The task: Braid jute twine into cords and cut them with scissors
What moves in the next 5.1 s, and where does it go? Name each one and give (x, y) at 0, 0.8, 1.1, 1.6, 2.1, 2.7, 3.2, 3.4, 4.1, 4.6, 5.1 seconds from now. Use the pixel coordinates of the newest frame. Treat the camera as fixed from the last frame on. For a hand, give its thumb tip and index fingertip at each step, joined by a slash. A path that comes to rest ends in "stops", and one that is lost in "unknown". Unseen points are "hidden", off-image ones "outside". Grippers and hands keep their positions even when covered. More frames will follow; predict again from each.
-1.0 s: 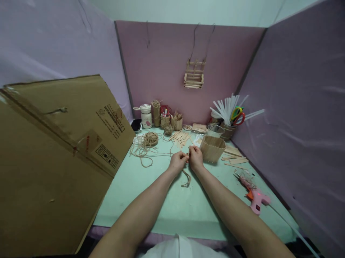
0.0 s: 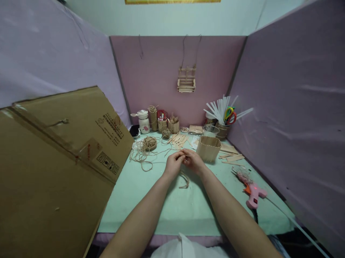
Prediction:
left hand: (185, 156)/(187, 156) (185, 153)/(186, 154) (178, 152)/(179, 152) (179, 153)/(181, 153) (181, 154)/(183, 153) (182, 156)/(184, 159) (180, 154)/(181, 155) (180, 154)/(181, 155) (179, 154)/(180, 156) (180, 152)/(180, 153) (182, 152)/(181, 152)

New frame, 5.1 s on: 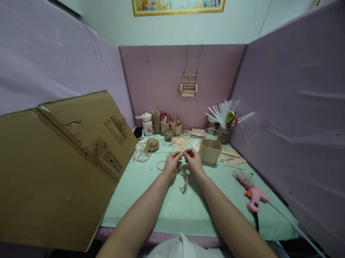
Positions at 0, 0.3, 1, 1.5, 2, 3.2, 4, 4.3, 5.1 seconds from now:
partly braided jute twine cord: (182, 171) (182, 171) (181, 174) (181, 173) (182, 181) (183, 177) (187, 175) (186, 174) (183, 169)
left hand: (183, 153)/(182, 153) (182, 153)/(182, 153) (182, 154)/(181, 157) (181, 155)/(182, 157) (187, 163)/(188, 169) (188, 158)/(190, 161) (191, 161)/(193, 162) (189, 159)/(191, 160) (180, 155)/(183, 155)

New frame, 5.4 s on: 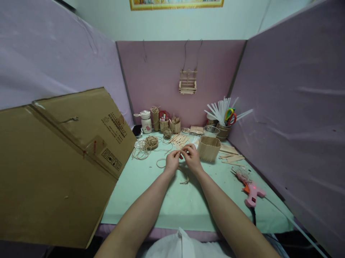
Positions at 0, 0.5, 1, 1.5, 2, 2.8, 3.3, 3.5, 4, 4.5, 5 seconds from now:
partly braided jute twine cord: (182, 166) (181, 171) (181, 172) (181, 171) (181, 169) (181, 167) (181, 167) (182, 172) (181, 168) (181, 169) (182, 174)
left hand: (180, 152)/(184, 153) (182, 154)/(184, 157) (182, 153)/(182, 154) (180, 153)/(180, 154) (181, 151)/(181, 152) (181, 152)/(180, 151) (180, 151)/(180, 153) (180, 152)/(179, 155) (182, 152)/(179, 151) (181, 155)/(181, 155) (184, 157)/(186, 161)

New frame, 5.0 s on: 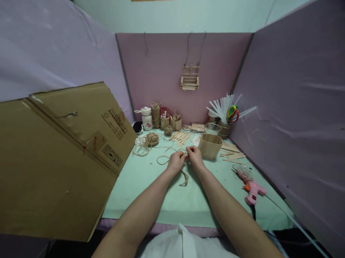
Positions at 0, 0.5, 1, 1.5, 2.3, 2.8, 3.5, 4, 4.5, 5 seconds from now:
left hand: (185, 154)/(187, 158) (188, 157)/(189, 162) (183, 150)/(186, 150) (184, 152)/(187, 155) (189, 153)/(192, 156) (185, 149)/(187, 151) (179, 150)/(183, 152) (181, 150)/(185, 151) (182, 152)/(186, 154) (182, 150)/(182, 151)
right hand: (186, 146)/(187, 150) (189, 146)/(190, 149) (193, 140)/(190, 146) (184, 146)/(184, 149) (189, 145)/(189, 148) (186, 147)/(187, 155) stops

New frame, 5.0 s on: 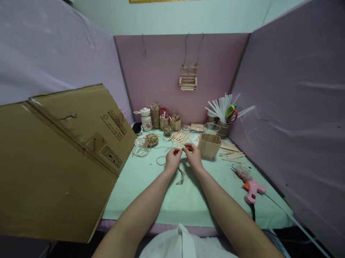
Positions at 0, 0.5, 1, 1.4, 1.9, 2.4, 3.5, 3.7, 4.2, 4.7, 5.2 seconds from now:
left hand: (182, 150)/(181, 151) (180, 150)/(180, 150) (180, 150)/(176, 147) (181, 149)/(178, 145) (180, 148)/(175, 144) (180, 149)/(175, 144) (180, 150)/(179, 149) (178, 148)/(175, 146) (184, 152)/(183, 154) (183, 154)/(184, 158) (188, 157)/(188, 164)
right hand: (183, 147)/(184, 145) (182, 148)/(183, 146) (182, 149)/(183, 148) (181, 149)/(184, 148) (181, 149)/(181, 150) (182, 149)/(181, 149) (181, 151)/(180, 152) (180, 150)/(180, 151) (182, 147)/(183, 149) (182, 148)/(183, 151) (189, 147)/(190, 151)

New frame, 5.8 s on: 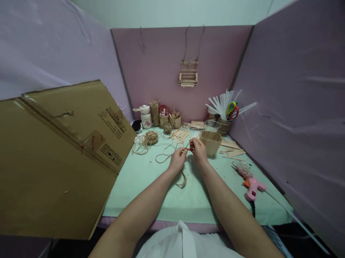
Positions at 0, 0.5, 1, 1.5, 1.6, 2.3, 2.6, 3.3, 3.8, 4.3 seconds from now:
left hand: (187, 150)/(189, 151) (185, 152)/(188, 154) (188, 154)/(190, 159) (188, 152)/(192, 155) (184, 149)/(187, 151) (180, 148)/(183, 150) (181, 148)/(184, 150) (183, 150)/(185, 153) (182, 148)/(182, 149) (182, 148)/(181, 148)
right hand: (193, 137)/(191, 141) (185, 144)/(187, 146) (187, 143)/(189, 145) (188, 145)/(188, 148) (188, 145)/(188, 147) (183, 146)/(182, 148) stops

